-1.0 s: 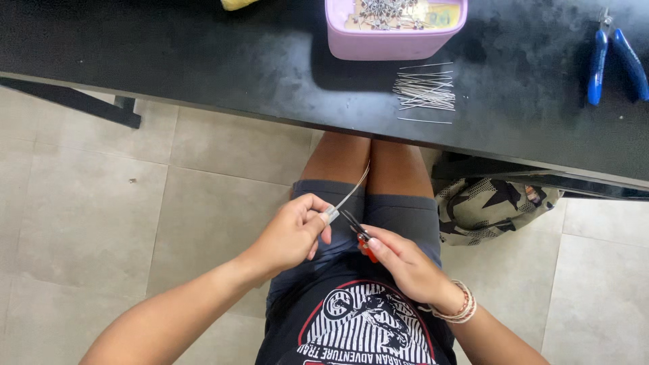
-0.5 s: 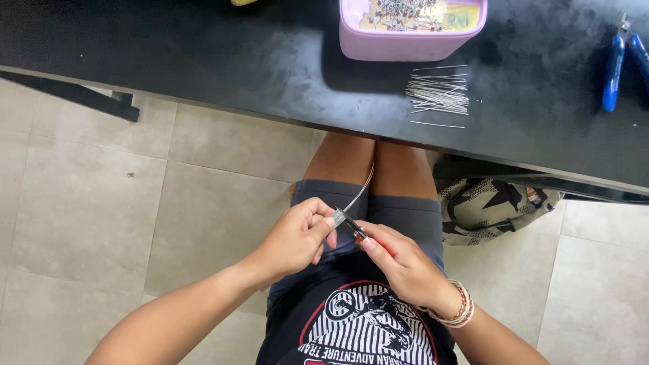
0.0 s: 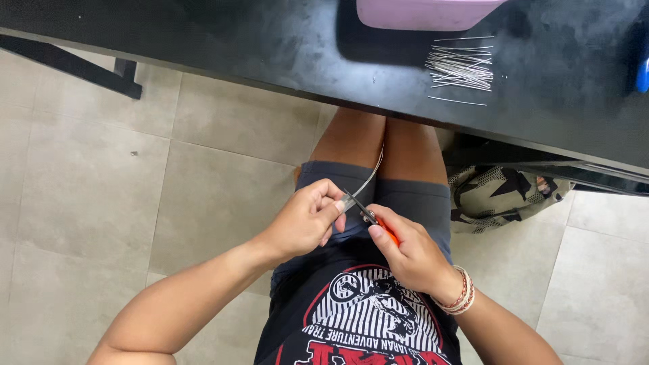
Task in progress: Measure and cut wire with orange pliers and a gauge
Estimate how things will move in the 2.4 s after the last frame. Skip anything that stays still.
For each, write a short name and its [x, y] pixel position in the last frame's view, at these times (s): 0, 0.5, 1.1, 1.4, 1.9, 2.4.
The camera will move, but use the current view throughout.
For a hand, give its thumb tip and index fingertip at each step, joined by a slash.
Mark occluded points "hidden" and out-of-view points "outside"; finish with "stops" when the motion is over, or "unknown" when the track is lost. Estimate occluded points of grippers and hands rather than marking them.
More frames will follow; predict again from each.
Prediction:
orange-handled pliers: [373, 221] [387, 245] [406, 250] stops
flat metal ruler gauge: [345, 204] [337, 201] [387, 45] [355, 93] [402, 160] [443, 211]
bunch of thin silver wires: [369, 178] [379, 173] [379, 173] [384, 173] [411, 141] [445, 150]
left hand: [341, 204]/[347, 201] [331, 203]/[337, 202] [470, 61]/[522, 62] [482, 94]/[537, 73] [392, 160]/[415, 141] [489, 213]/[488, 191]
right hand: [373, 229]/[362, 209] [383, 253]/[375, 228] [426, 187]/[430, 158] [385, 171]/[381, 155] [405, 170]/[400, 163] [436, 215]/[428, 216]

